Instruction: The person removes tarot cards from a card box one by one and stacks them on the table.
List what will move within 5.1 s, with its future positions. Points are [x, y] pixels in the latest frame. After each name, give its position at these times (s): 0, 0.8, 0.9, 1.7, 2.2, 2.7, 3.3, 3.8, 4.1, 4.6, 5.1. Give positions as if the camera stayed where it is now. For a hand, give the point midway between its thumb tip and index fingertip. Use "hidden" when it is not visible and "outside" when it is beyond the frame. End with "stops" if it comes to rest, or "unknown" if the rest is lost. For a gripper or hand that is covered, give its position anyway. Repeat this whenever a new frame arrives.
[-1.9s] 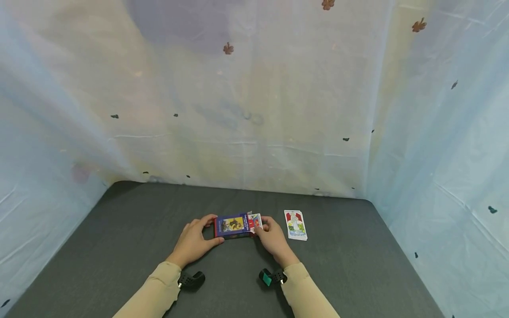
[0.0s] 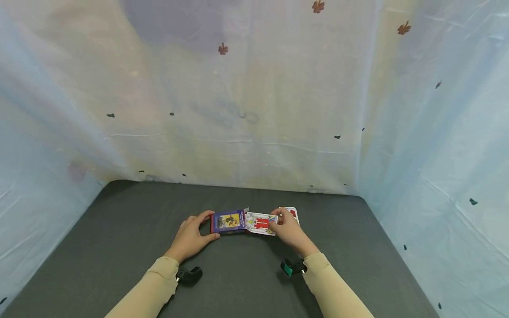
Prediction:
tarot card with red-robed figure: [262, 223] [273, 217] [279, 215] [299, 216] [298, 217] [296, 218] stops
right hand: [267, 221] [275, 222] [281, 220] [301, 221] [301, 223] [300, 225] [299, 226] [300, 222] [290, 215] [262, 218] [247, 224]

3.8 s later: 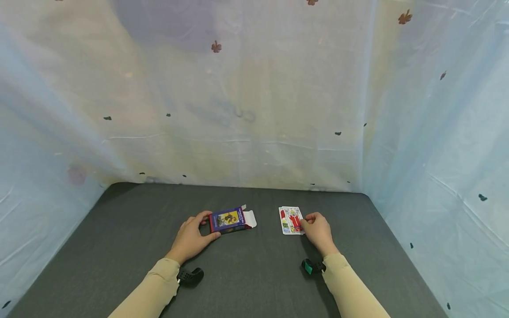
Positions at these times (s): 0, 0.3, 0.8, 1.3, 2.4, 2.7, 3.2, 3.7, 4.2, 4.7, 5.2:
right hand: [301, 221] [291, 214] [262, 218] [247, 224] [244, 231] [243, 230] [244, 230] [245, 229] [248, 227] [257, 223] [257, 216]

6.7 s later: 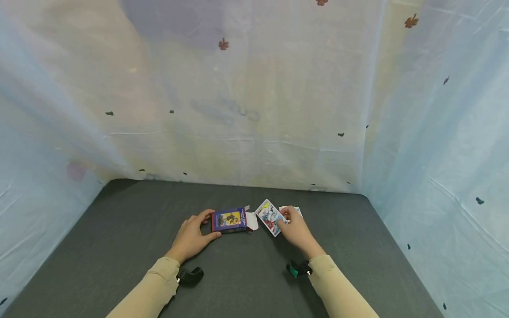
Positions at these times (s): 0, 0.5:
tarot card with gray-blue figure: [271, 217] [288, 211]
right hand: [276, 219] [289, 213]

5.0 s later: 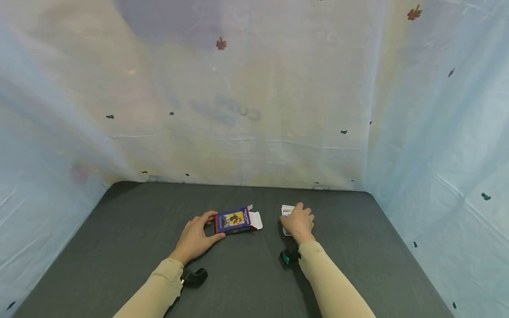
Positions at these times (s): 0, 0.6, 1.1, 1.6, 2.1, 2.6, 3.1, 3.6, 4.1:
tarot card with blue sky: hidden hidden hidden hidden hidden [253, 219] [263, 221] [267, 227] [297, 211]
right hand: [287, 212] [272, 209] [257, 217] [251, 222] [248, 226] [250, 228] [266, 215] [270, 225] [298, 215]

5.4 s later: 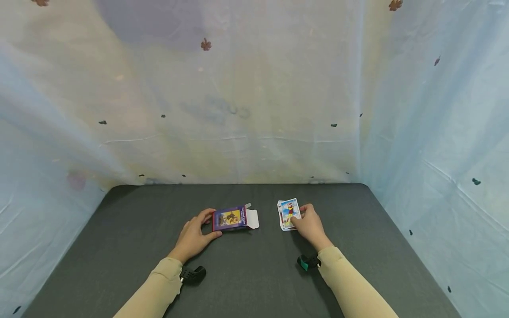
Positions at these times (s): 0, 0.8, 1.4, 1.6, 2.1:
right hand: [294, 215] [292, 218] [289, 222] stops

